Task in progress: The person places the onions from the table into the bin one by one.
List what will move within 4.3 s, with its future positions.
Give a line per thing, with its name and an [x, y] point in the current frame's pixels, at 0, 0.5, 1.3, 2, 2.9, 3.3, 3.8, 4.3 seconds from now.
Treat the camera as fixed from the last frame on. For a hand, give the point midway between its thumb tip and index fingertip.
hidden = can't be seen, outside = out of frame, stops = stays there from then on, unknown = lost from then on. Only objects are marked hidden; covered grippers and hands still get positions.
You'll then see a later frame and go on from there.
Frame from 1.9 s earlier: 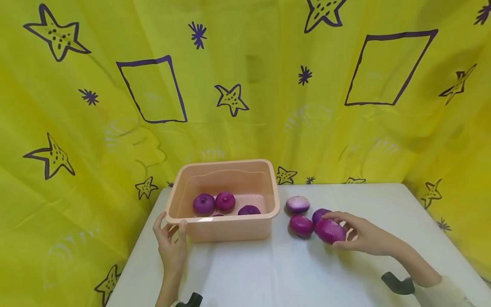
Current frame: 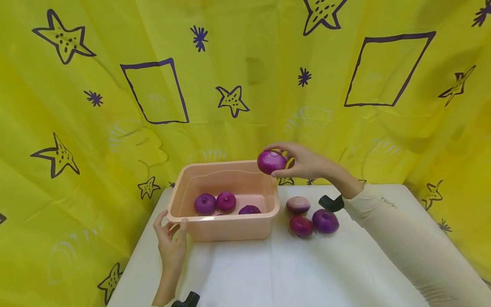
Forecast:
magenta-purple onion: [271, 162] [248, 162] [225, 170] hidden hidden hidden hidden hidden
right hand: [273, 163] [249, 165] [225, 171] [236, 162] [285, 169] [312, 185] [327, 209] [329, 220]

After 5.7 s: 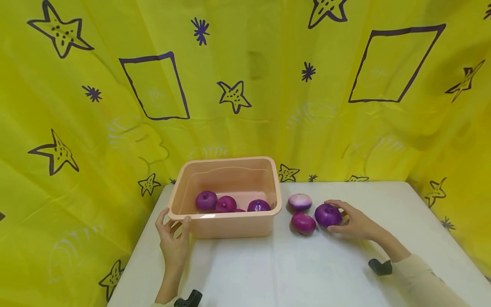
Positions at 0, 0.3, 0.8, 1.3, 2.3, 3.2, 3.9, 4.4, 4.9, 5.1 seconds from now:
dark purple onion: [328, 216] [329, 207] [327, 187] [322, 171] [273, 150] [231, 161] [229, 166] [243, 193] stops
right hand: [331, 216] [333, 208] [331, 189] [324, 172] [275, 152] [232, 162] [229, 167] [230, 165] [242, 156] [255, 151]

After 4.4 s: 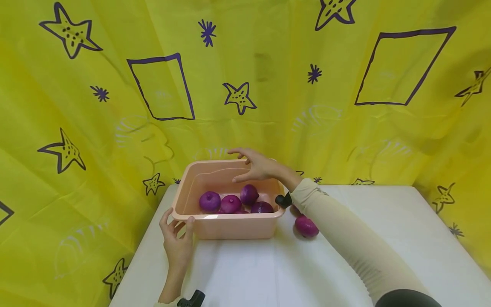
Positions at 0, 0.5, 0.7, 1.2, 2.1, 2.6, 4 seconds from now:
pale white-and-purple onion: [295, 211] [295, 211] [295, 211] [295, 211] [304, 205] [304, 205] [307, 177]
right hand: [234, 166] [247, 157] [260, 153] [291, 164] [307, 199] [307, 202] [308, 177]

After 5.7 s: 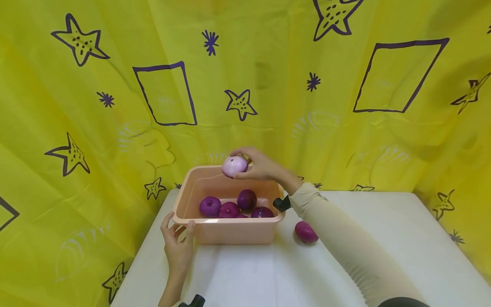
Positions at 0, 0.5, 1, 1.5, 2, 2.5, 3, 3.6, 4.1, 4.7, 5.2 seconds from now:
pale white-and-purple onion: [235, 166] [230, 171] [208, 205] stops
right hand: [235, 168] [231, 173] [232, 170] [236, 168] [259, 160] [291, 168] [303, 200] [308, 223] [308, 229] [308, 229] [310, 223]

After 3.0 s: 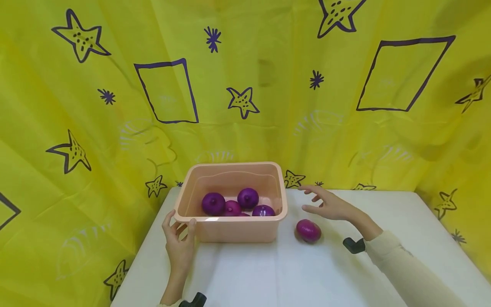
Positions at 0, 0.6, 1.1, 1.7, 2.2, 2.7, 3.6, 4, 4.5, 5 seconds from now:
reddish magenta onion: [308, 230] [308, 230] [308, 230] [308, 230] [310, 222] [310, 194] [280, 161] [255, 160] [239, 167] [237, 169]
right hand: [305, 199] [309, 222] [310, 227] [309, 228] [311, 222] [311, 196] [280, 163] [254, 162] [237, 168] [235, 171]

